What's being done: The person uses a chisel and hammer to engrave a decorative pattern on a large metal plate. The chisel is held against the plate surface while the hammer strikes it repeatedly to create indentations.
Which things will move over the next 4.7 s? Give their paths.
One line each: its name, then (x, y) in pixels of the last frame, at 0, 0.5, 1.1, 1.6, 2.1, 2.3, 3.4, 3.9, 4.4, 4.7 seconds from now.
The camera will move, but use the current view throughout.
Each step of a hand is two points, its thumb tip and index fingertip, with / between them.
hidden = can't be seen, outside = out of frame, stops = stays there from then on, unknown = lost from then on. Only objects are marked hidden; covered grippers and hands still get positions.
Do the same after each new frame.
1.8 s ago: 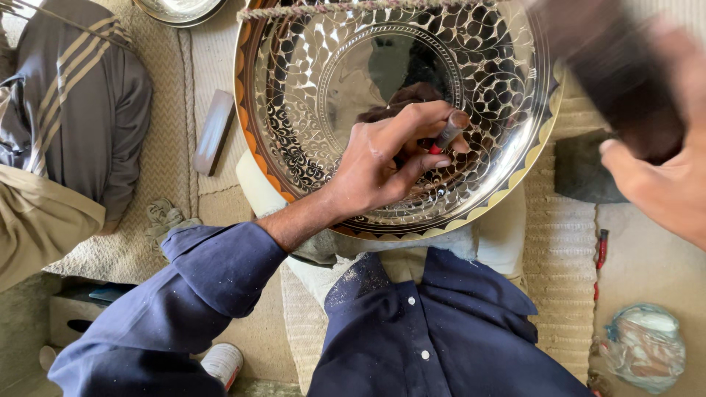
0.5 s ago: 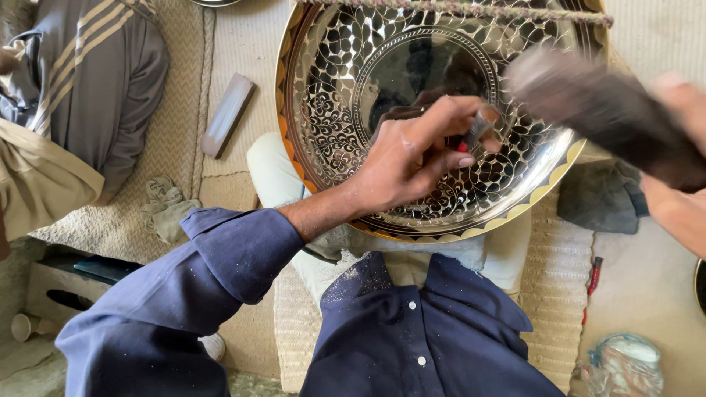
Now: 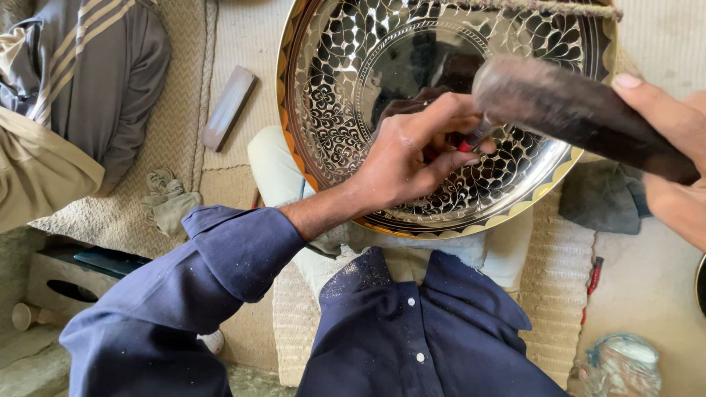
metal chisel with red tape: (475, 136) (467, 133) (469, 141) (477, 134) (466, 144) (466, 145) (472, 131) (451, 101) (510, 143) (520, 170)
dark wooden mallet stick: (582, 114) (612, 95) (556, 118) (642, 83) (560, 120) (562, 119) (683, 84) (618, 123) (629, 206) (666, 241)
left hand: (466, 149)/(483, 103) (451, 157)/(468, 106) (452, 155)/(485, 108) (449, 156)/(483, 107) (453, 157)/(483, 109) (455, 158)/(480, 115) (463, 156)/(481, 110) (453, 137)/(462, 78) (499, 183)/(533, 113) (504, 205)/(549, 139)
right hand: (643, 152)/(649, 82) (649, 146)/(648, 114) (616, 151)/(624, 133) (619, 156)/(622, 134) (628, 155)/(630, 129) (622, 157)/(628, 144) (636, 164)/(649, 125) (596, 186)/(642, 124) (544, 245)/(595, 205) (582, 259)/(629, 235)

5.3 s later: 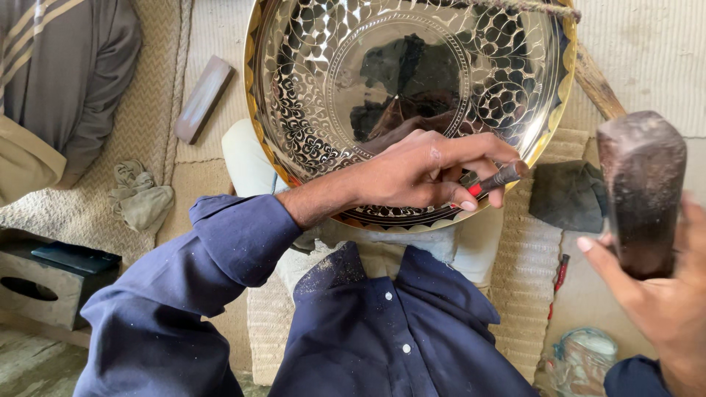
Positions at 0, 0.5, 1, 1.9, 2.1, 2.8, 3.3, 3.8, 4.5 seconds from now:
metal chisel with red tape: (495, 181) (497, 177) (494, 178) (494, 178) (492, 178) (491, 164) (483, 152) (485, 156) (480, 168)
dark wooden mallet stick: (643, 193) (619, 175) (626, 175) (676, 138) (642, 166) (603, 160) (574, 155) (587, 162) (540, 154)
left hand: (481, 211)/(521, 160) (478, 209)/(522, 155) (476, 205)/(520, 155) (470, 199)/(516, 152) (470, 197)/(519, 153) (479, 198)/(514, 134) (475, 187)/(504, 131) (475, 187)/(498, 121) (477, 191)/(506, 130)
right hand: (596, 250)/(627, 232) (623, 231)/(644, 209) (633, 226)/(642, 200) (645, 214)/(652, 205) (652, 214)/(655, 209) unknown

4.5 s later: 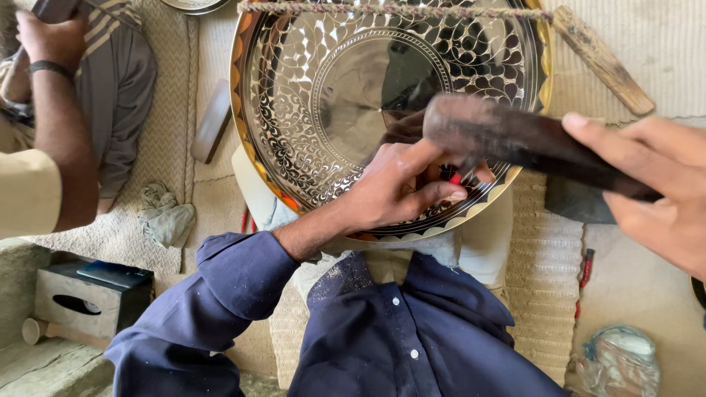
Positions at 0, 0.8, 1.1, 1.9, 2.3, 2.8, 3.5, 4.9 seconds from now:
metal chisel with red tape: (463, 170) (465, 167) (470, 161) (469, 169) (462, 158) (447, 144) (458, 156) (454, 157)
dark wooden mallet stick: (535, 143) (544, 136) (631, 89) (611, 128) outside (569, 123) (577, 90) (556, 115)
left hand: (464, 193)/(484, 130) (460, 192)/(479, 131) (458, 191)/(477, 133) (457, 193)/(478, 139) (458, 185)/(470, 131) (457, 171)/(461, 117) (455, 183)/(459, 130) (450, 179)/(461, 134)
right hand: (610, 187)/(636, 136) (618, 178)/(640, 90) (638, 184)/(633, 125) (663, 172)/(659, 106) (648, 165)/(659, 157) (621, 172)/(612, 94) (608, 161)/(618, 65) (624, 160)/(621, 81)

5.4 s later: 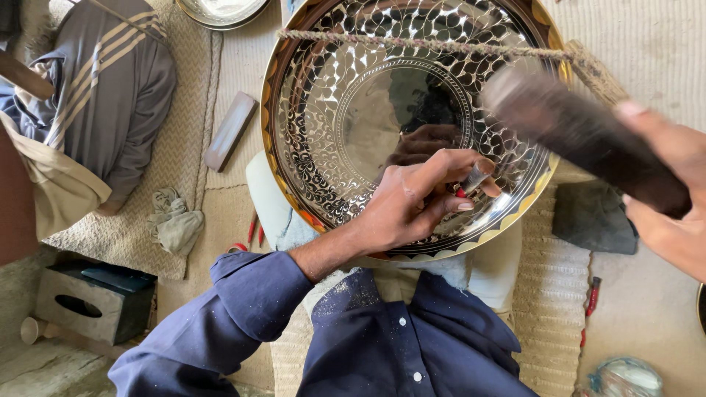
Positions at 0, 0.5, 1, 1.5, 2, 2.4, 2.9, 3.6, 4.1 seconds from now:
dark wooden mallet stick: (585, 138) (589, 133) (682, 89) (554, 144) (551, 148) (555, 141) (576, 143) (677, 100) (696, 176)
left hand: (463, 203)/(476, 162) (472, 200)/(475, 148) (467, 197)/(483, 150) (467, 200)/(479, 153) (464, 199)/(476, 151) (464, 197)/(478, 151) (467, 196)/(485, 150) (471, 193)/(480, 146) (468, 193)/(487, 147)
right hand: (646, 194)/(618, 131) (626, 188)/(604, 128) (629, 184)/(614, 132) (606, 189)/(594, 121) (623, 193)/(627, 119) (626, 189)/(632, 115) (622, 181)/(617, 126) (630, 183)/(617, 127) (643, 178)/(662, 160)

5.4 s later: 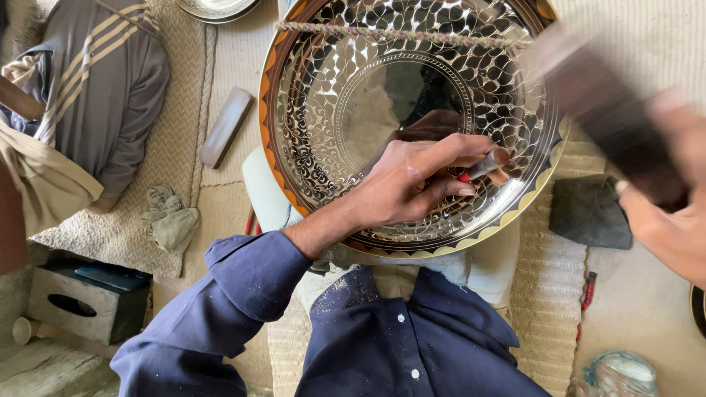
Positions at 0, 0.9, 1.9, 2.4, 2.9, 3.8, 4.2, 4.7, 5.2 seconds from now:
metal chisel with red tape: (481, 168) (482, 167) (491, 166) (492, 166) (493, 166) (493, 165) (492, 166) (483, 153) (486, 157)
dark wooden mallet stick: (612, 119) (601, 133) (700, 204) (644, 123) (591, 146) (681, 112) (656, 136) (676, 97) (587, 141)
left hand: (467, 188)/(489, 140) (466, 184)/(491, 145) (473, 184)/(504, 136) (472, 186)/(506, 142) (472, 189)/(506, 141) (472, 187)/(506, 143) (472, 186)/(509, 145) (471, 178)/(485, 121) (470, 173)/(498, 130)
right hand: (624, 184)/(641, 128) (636, 176)/(632, 137) (627, 194)/(642, 186) (610, 194)/(628, 147) (628, 194)/(639, 174) (639, 204)/(651, 184) (653, 202)/(668, 185) (652, 202)/(666, 181) (644, 197)/(657, 172)

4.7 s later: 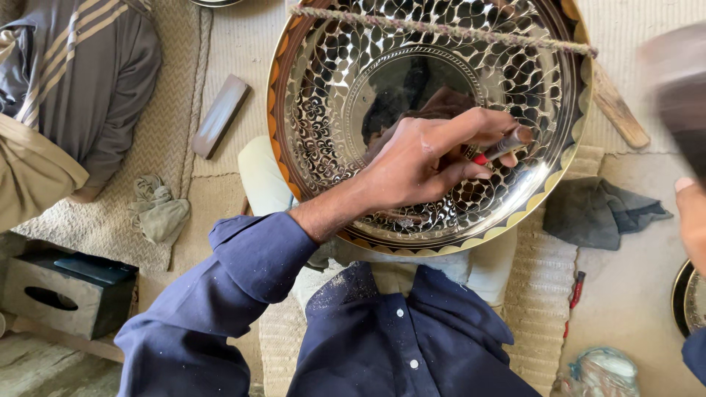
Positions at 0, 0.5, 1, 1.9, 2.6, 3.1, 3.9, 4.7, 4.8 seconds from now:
metal chisel with red tape: (501, 148) (505, 152) (509, 152) (447, 164) (461, 172) (456, 175) (459, 176) (459, 180) (461, 173)
dark wooden mallet stick: (681, 105) (592, 144) (601, 150) (648, 167) (698, 117) (535, 160) (532, 153) (522, 163) (549, 144)
left hand: (486, 173)/(507, 115) (485, 169)/(521, 125) (492, 171)/(527, 126) (455, 190)/(455, 147) (462, 191)/(472, 151) (458, 189)/(465, 149) (462, 190)/(473, 149) (458, 190)/(474, 151) (456, 191)/(470, 155)
right hand: (650, 207)/(665, 187) (644, 201)/(658, 178) (629, 202)/(660, 152) (604, 236)/(689, 166) (635, 201)/(643, 125) (616, 195)/(598, 121) (611, 188)/(607, 115) (618, 190)/(597, 125) (624, 189)/(588, 128)

